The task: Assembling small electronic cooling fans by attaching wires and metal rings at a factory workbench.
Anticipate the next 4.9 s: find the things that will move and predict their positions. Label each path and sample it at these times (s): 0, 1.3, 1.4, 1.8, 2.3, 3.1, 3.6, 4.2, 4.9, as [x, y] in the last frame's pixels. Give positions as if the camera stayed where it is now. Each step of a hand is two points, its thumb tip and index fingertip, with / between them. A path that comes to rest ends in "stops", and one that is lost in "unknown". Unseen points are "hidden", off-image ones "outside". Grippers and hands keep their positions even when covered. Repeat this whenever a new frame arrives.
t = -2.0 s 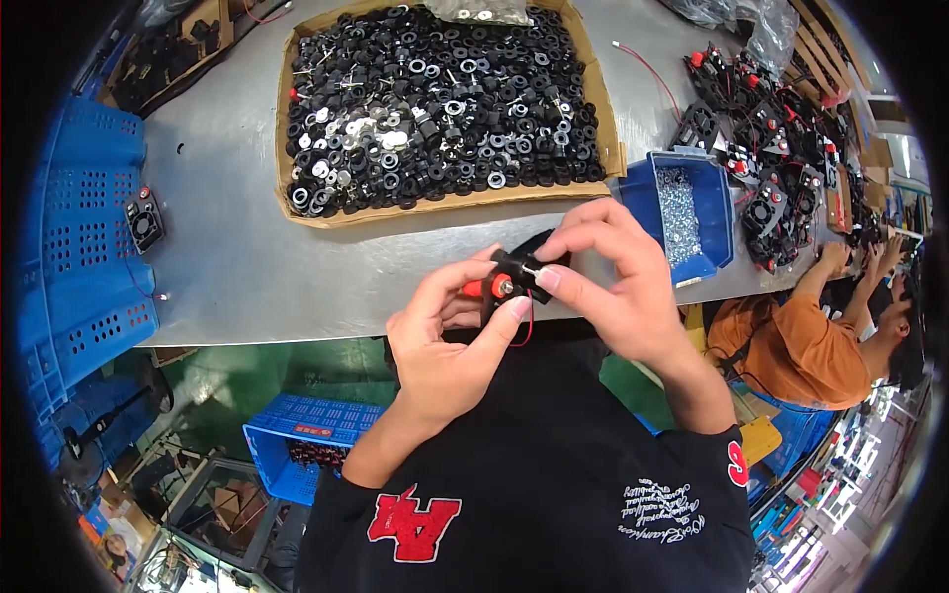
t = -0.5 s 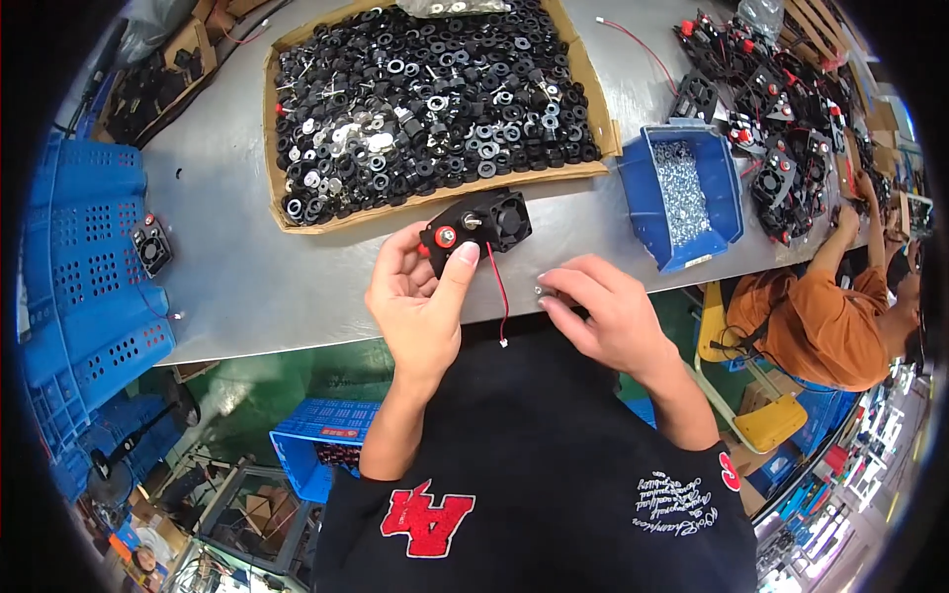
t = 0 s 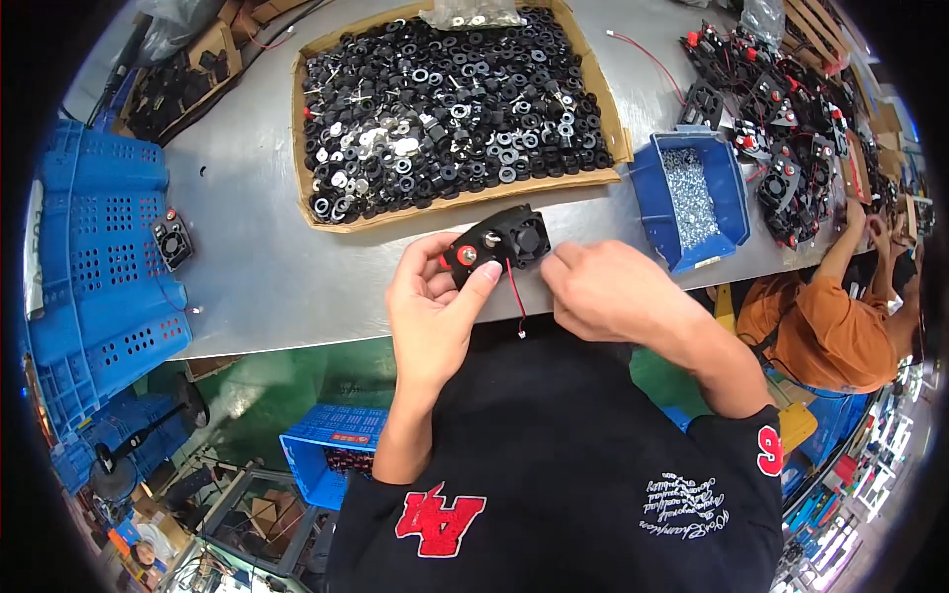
black fan assembly with red terminal and wire: [497, 246] [533, 256] [533, 256] [542, 258] [540, 257] [530, 255] [529, 260] [534, 256] [550, 271]
small metal nut: hidden [535, 255] [534, 257] [543, 267] [552, 264] hidden hidden hidden hidden
left hand: [492, 265]/[464, 234] [535, 289]/[505, 270] [535, 291]/[504, 273] [547, 300]/[510, 282] [542, 293]/[512, 274] [531, 286]/[505, 265] [531, 291]/[503, 270] [530, 289]/[496, 271] [549, 308]/[529, 314]
right hand: [569, 287]/[574, 276] [560, 269]/[551, 247] [559, 273]/[552, 249] [557, 276]/[557, 247] [569, 274]/[562, 238] [571, 269]/[548, 243] [569, 275]/[548, 253] [567, 275]/[544, 254] [571, 292]/[576, 212]

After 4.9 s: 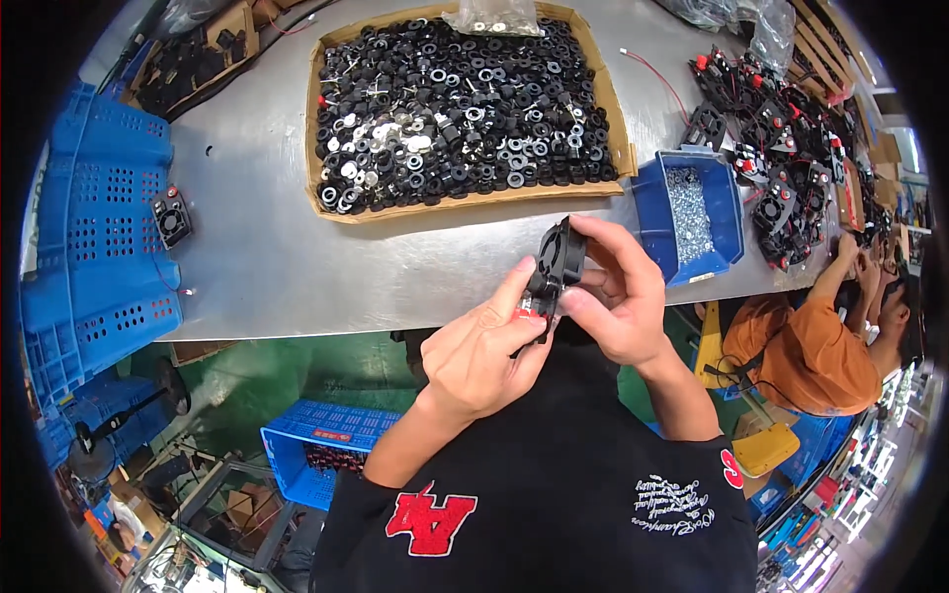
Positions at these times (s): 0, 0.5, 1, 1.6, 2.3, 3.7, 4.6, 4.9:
black fan assembly with red terminal and wire: [552, 274] [533, 276] [246, 252] [197, 230] stops
black fan assembly with red terminal and wire: hidden hidden hidden hidden hidden [388, 350] [441, 320] [483, 317]
black knob with metal bolt: hidden hidden hidden hidden hidden hidden [478, 202] [488, 243]
left hand: [546, 312]/[528, 315] [531, 311]/[510, 312] [251, 273]/[250, 264] [253, 259]/[224, 269] [506, 300]/[501, 293] [357, 305]/[399, 297] [424, 263]/[459, 249] [466, 255]/[487, 242]
right hand: [569, 297]/[578, 220] [590, 280]/[569, 226] [563, 321]/[566, 279] [737, 183]/[755, 151] [865, 156]/[861, 152] [462, 128]/[481, 117] [490, 216]/[482, 180] [503, 260]/[502, 226]

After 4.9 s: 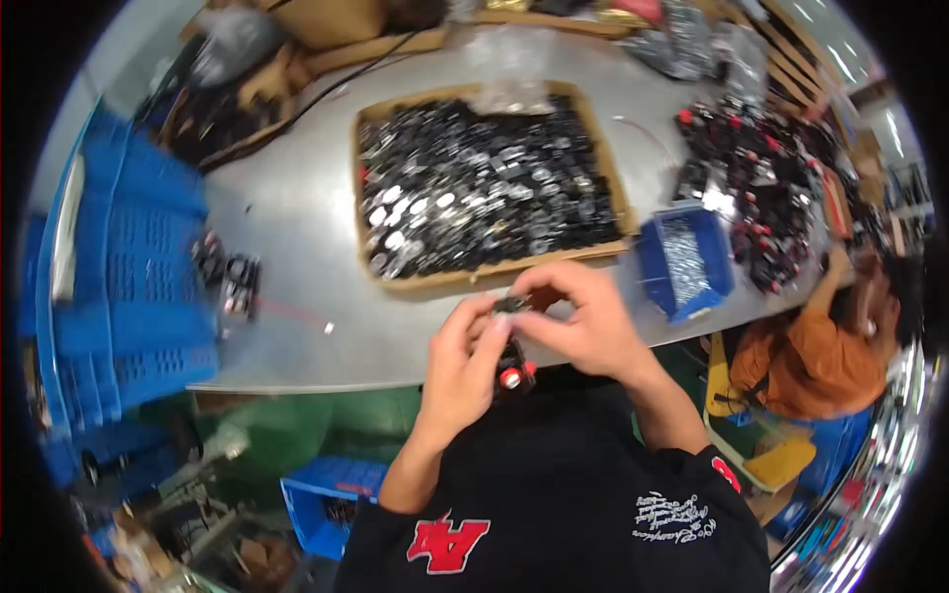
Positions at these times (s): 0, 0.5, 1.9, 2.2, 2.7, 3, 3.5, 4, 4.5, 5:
black fan assembly with red terminal and wire: [512, 368] [483, 372] [497, 408] [502, 405] [466, 395] [452, 407] [446, 404] [452, 401] [453, 390] [447, 391]
black knob with metal bolt: [512, 304] [803, 256] hidden hidden hidden hidden hidden hidden hidden hidden
black knob with metal bolt: hidden hidden hidden [511, 195] [458, 346] [454, 368] [447, 354] [447, 348] stops
left hand: [494, 316]/[508, 303] [490, 363]/[491, 323] [484, 373]/[516, 395] [479, 365]/[508, 364] [448, 343]/[481, 336] [446, 365]/[466, 356] [437, 354]/[456, 340] [437, 344]/[452, 335] stops
right hand: [527, 317]/[523, 289] [810, 255]/[806, 253] [471, 210]/[470, 193] [504, 202]/[508, 190] [476, 341]/[463, 326] [479, 188]/[481, 177] [483, 178]/[490, 170] [523, 188]/[523, 183] [453, 194]/[449, 143] [422, 183]/[410, 164]

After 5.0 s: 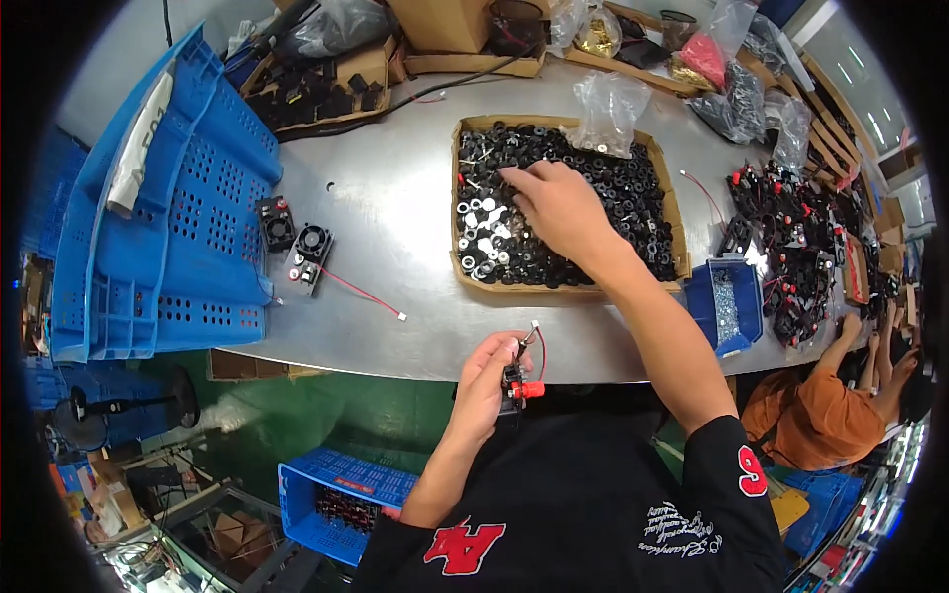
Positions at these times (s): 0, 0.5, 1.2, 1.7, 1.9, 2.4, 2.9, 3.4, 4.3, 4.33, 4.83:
black fan assembly with red terminal and wire: [513, 388] [515, 390] [512, 388] [511, 392] [510, 392] [509, 392] [507, 395] [516, 391] [500, 372] stops
right hand: [524, 194]/[516, 175] [491, 259]/[478, 238] [527, 211]/[526, 205] [545, 244]/[541, 230] [549, 239]/[548, 229] [600, 221]/[595, 208] [610, 267]/[602, 252] [583, 298]/[583, 278] [559, 149]/[544, 140] [557, 148]/[545, 141] [569, 150]/[568, 149]

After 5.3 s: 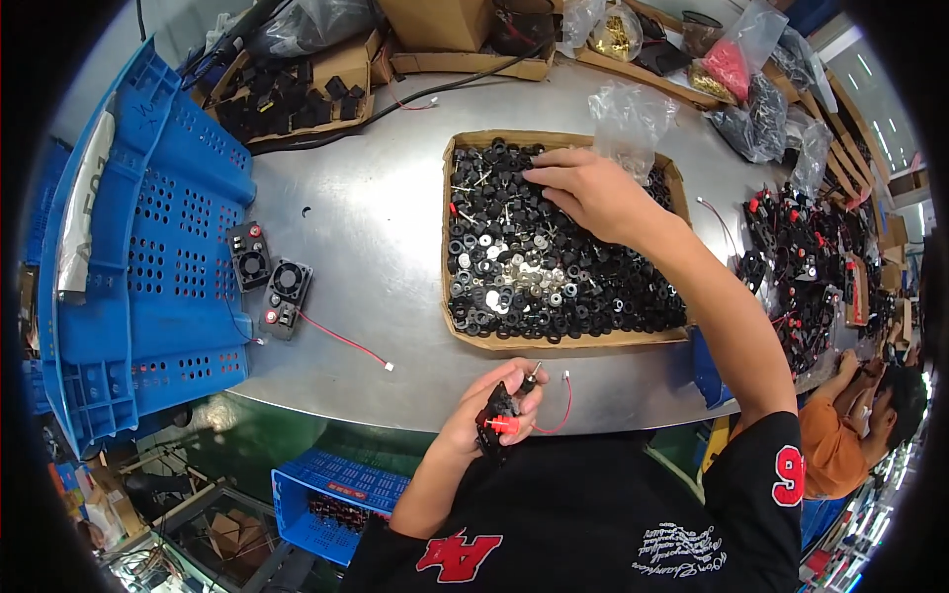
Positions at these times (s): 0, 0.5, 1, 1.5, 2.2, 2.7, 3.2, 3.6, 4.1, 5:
black fan assembly with red terminal and wire: [495, 423] [493, 421] [490, 426] [484, 427] [483, 425] [482, 425] [525, 441] [589, 460] [603, 435] [624, 377]
black knob with metal bolt: [528, 382] [526, 383] [522, 388] [519, 389] [513, 382] [512, 380] [547, 393] [620, 414] [629, 385] [636, 393]
small black ring washer: hidden hidden hidden hidden hidden hidden [690, 309] [629, 410] [630, 384] hidden
left hand: [514, 370]/[544, 379] [510, 369]/[541, 379] [508, 375]/[535, 380] [503, 377]/[527, 382] [497, 372]/[524, 375] [494, 367]/[521, 376] [546, 389]/[552, 381] [618, 412]/[611, 410] [618, 371]/[618, 369] [638, 400]/[624, 347]
right hand: [553, 188]/[536, 167] [585, 187]/[587, 177] [643, 279]/[643, 269] [622, 346]/[617, 314] [637, 463]/[634, 451] [668, 247]/[666, 230] [687, 328]/[692, 302] [628, 423]/[627, 396] [636, 396]/[624, 375] [650, 396]/[645, 377]

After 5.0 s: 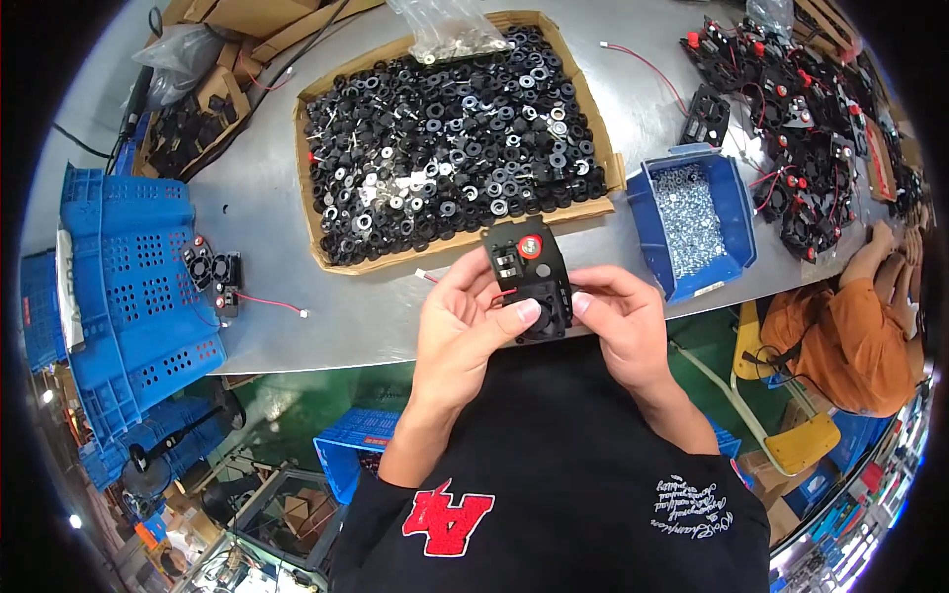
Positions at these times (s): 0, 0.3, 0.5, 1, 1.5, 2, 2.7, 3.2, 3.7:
black fan assembly with red terminal and wire: [529, 279] [522, 294] [522, 301] [533, 302] [532, 298] [510, 306] [461, 307] [480, 295] [490, 293]
black knob with metal bolt: [546, 297] [550, 300] [556, 286] [551, 294] [546, 301] [526, 305] [473, 304] hidden hidden
small ring washer: hidden hidden hidden hidden hidden hidden [528, 144] [494, 293] hidden
left hand: [537, 306]/[520, 242] [534, 320]/[527, 244] [500, 312]/[528, 253] [538, 318]/[536, 255] [554, 326]/[541, 280] [535, 333]/[523, 287] [476, 330]/[477, 289] [504, 317]/[496, 279] [515, 320]/[503, 273]
right hand: [581, 299]/[569, 275] [564, 306]/[557, 275] [559, 307]/[556, 272] [566, 308]/[558, 281] [570, 302]/[560, 280] [547, 302]/[539, 288] [539, 146]/[542, 131] [508, 299]/[505, 285] [532, 349]/[522, 297]

